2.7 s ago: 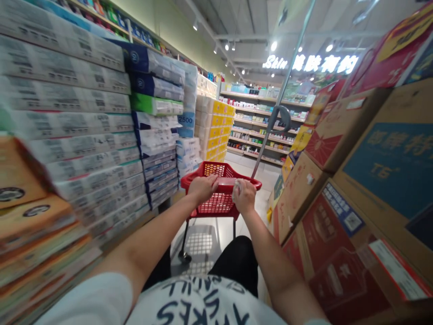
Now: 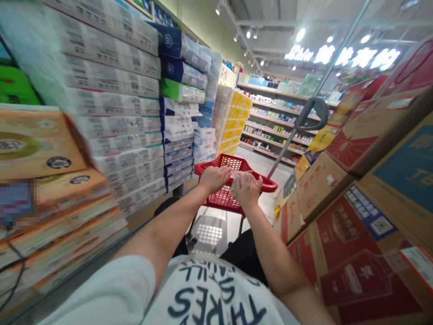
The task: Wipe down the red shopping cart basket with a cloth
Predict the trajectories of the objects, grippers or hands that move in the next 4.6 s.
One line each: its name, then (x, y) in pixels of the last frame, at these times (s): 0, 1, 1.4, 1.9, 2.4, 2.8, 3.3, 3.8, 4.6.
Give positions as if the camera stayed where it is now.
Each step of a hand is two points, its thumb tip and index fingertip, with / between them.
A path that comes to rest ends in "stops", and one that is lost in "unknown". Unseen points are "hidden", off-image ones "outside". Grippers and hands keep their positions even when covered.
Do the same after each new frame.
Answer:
small whitish cloth: (235, 187) (232, 184) (232, 183) (230, 181) (229, 178) (229, 178) (231, 183) (236, 180) (234, 181)

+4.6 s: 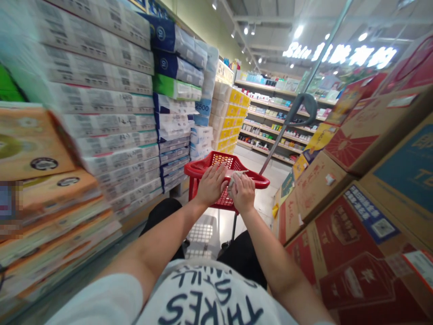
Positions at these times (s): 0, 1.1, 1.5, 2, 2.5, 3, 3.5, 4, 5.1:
small whitish cloth: (232, 182) (239, 184) (240, 186) (243, 183) (247, 181) (247, 187) (244, 185) (241, 177) (232, 178)
right hand: (235, 180)/(234, 172) (244, 178)/(243, 174) (246, 179)/(245, 175) (248, 176)/(247, 182) (253, 176)/(250, 183) (254, 182)/(251, 179) (250, 177)/(248, 180) (244, 175)/(243, 171) (230, 178)/(231, 171)

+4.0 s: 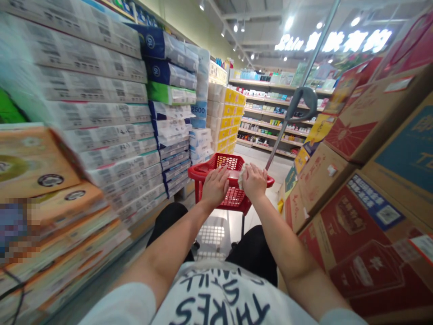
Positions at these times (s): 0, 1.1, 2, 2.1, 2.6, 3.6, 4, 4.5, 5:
small whitish cloth: (242, 176) (233, 178) (232, 179) (231, 177) (233, 181) (244, 184) (245, 186) (239, 182) (242, 188)
right hand: (245, 175)/(244, 170) (232, 179)/(232, 172) (231, 176)/(231, 171) (231, 175)/(231, 171) (234, 177)/(235, 170) (246, 177)/(245, 178) (248, 181)/(246, 176) (241, 183)/(240, 172) (247, 177)/(246, 174)

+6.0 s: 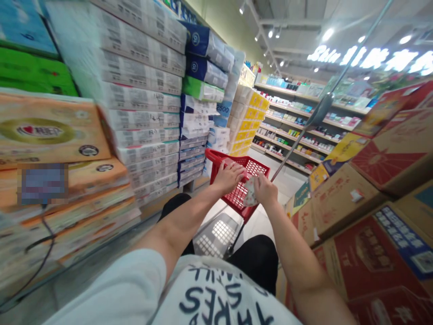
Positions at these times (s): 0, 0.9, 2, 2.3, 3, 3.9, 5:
small whitish cloth: (250, 191) (255, 200) (253, 190) (252, 192) (240, 167) (248, 186) (249, 189)
left hand: (245, 176)/(248, 170) (259, 191)/(262, 180) (254, 185)/(252, 185) (255, 188)/(253, 185) (244, 155)/(246, 148) (259, 185)/(251, 186) (261, 185)/(252, 189)
right hand: (255, 179)/(254, 174) (266, 180)/(270, 168) (260, 189)/(252, 186) (260, 189)/(252, 186) (261, 189)/(255, 186) (264, 190)/(257, 187) (262, 192)/(256, 188)

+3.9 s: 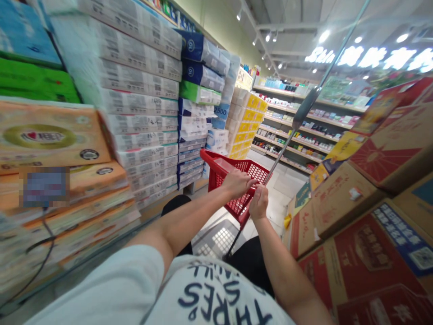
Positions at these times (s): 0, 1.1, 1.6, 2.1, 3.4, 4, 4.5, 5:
small whitish cloth: (244, 187) (245, 189) (243, 195) (244, 189) hidden (243, 195) stops
left hand: (254, 185)/(247, 187) (256, 185)/(248, 189) (251, 187)/(251, 184) (250, 183)/(244, 186) (249, 167)/(257, 165) (240, 185)/(242, 180) (63, 192)/(40, 192) (31, 207)/(42, 204)
right hand: (259, 190)/(253, 187) (257, 192)/(251, 188) (252, 192)/(250, 184) (248, 190)/(247, 183) unknown

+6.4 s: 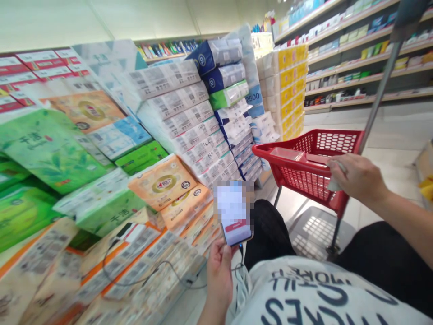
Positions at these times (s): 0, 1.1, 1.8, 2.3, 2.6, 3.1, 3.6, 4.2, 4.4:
small whitish cloth: (335, 181) (336, 182) (336, 182) (328, 183) (318, 180) (329, 174) (327, 173) (332, 166) (330, 175)
smartphone with cable: (233, 213) (227, 211) (190, 216) (168, 219) (176, 216) stops
left hand: (230, 244)/(229, 242) (221, 238)/(220, 234) unknown
right hand: (330, 164)/(330, 162) (331, 166)/(331, 162) (332, 168)/(335, 170) (324, 167)/(327, 166) (315, 164)/(319, 166) (330, 158)/(322, 161) (329, 165)/(322, 159) (339, 156)/(326, 160) (334, 169)/(328, 156)

